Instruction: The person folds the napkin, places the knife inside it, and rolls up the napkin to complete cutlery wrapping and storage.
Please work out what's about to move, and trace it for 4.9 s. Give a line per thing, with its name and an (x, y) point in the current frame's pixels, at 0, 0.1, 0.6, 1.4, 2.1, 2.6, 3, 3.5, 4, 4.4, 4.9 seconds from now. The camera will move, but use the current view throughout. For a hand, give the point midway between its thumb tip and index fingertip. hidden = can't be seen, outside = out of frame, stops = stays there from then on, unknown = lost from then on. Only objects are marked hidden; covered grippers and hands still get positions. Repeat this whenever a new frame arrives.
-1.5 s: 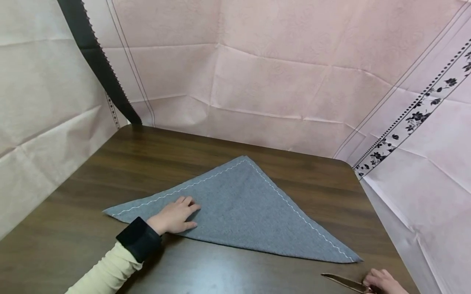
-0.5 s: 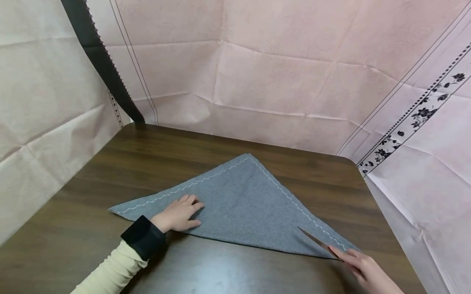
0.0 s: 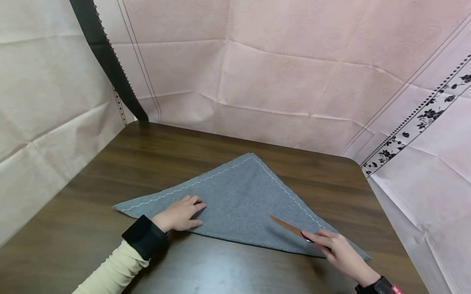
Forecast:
copper-colored table knife: (302, 234) (295, 231) (261, 220) (227, 224) stops
left hand: (202, 214) (201, 214) (192, 206) (171, 205) (172, 204) (168, 203) (133, 200) (123, 209) (145, 198) (180, 201) (188, 200)
right hand: (306, 239) (300, 236) (266, 224) (233, 226) (230, 227) (230, 228) (231, 227) (233, 227) (224, 226) (194, 209) (186, 207)

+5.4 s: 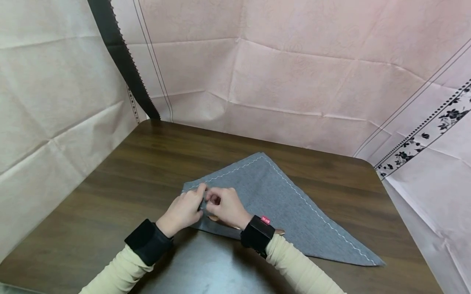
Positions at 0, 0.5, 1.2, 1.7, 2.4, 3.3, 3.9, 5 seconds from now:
left hand: (201, 200) (195, 200) (210, 209) (212, 220) (226, 199) (228, 201) (225, 234) (285, 249)
right hand: (207, 204) (232, 201) (273, 211) (282, 232) (280, 245) (280, 242) (280, 244) (371, 264)

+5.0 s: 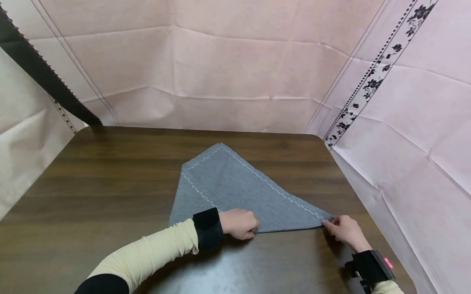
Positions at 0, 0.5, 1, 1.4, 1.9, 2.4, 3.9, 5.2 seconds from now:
left hand: (249, 232) (306, 216) (326, 218) (321, 208) (319, 205) (286, 187) (172, 213) (176, 224)
right hand: (324, 227) (328, 221) (329, 219) (321, 217) (306, 223) (289, 225) (256, 228) (236, 204)

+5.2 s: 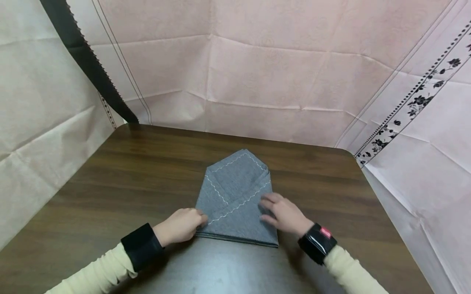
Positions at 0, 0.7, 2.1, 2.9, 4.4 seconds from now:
gray cloth napkin with white stitching: (239, 200) (238, 201) (239, 197) (239, 191) (239, 191)
left hand: (197, 226) (203, 232) (206, 228) (209, 209) (222, 217)
right hand: (258, 213) (259, 188) (256, 236) (257, 211) (260, 224)

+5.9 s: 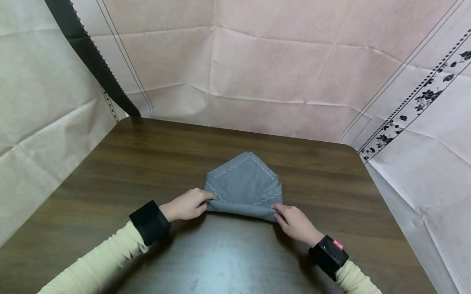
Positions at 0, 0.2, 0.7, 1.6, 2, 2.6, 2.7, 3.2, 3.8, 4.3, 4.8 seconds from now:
gray cloth napkin with white stitching: (244, 189) (244, 191) (245, 190) (245, 188) (245, 190) (246, 188) (245, 187) (245, 188) (246, 191) (246, 200) (246, 199)
left hand: (211, 202) (210, 196) (209, 192) (207, 198) (207, 194) (207, 182) (208, 181) (211, 181) (209, 194) (207, 200) (205, 186)
right hand: (270, 213) (273, 209) (279, 204) (279, 210) (279, 208) (281, 193) (281, 192) (279, 194) (277, 204) (282, 210) (285, 197)

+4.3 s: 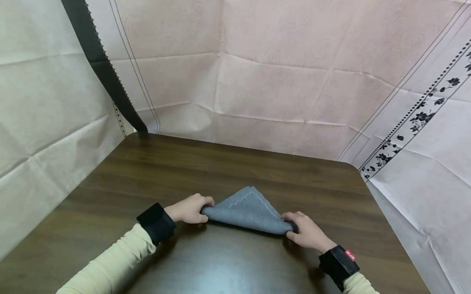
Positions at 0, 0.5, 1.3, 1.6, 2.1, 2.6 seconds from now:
gray cloth napkin with white stitching: (247, 213) (247, 213) (249, 213) (247, 210) (248, 207) (248, 198)
left hand: (209, 213) (209, 199) (215, 200) (215, 195) (230, 211) (232, 199)
right hand: (282, 225) (286, 211) (277, 214) (280, 205) (256, 216) (255, 203)

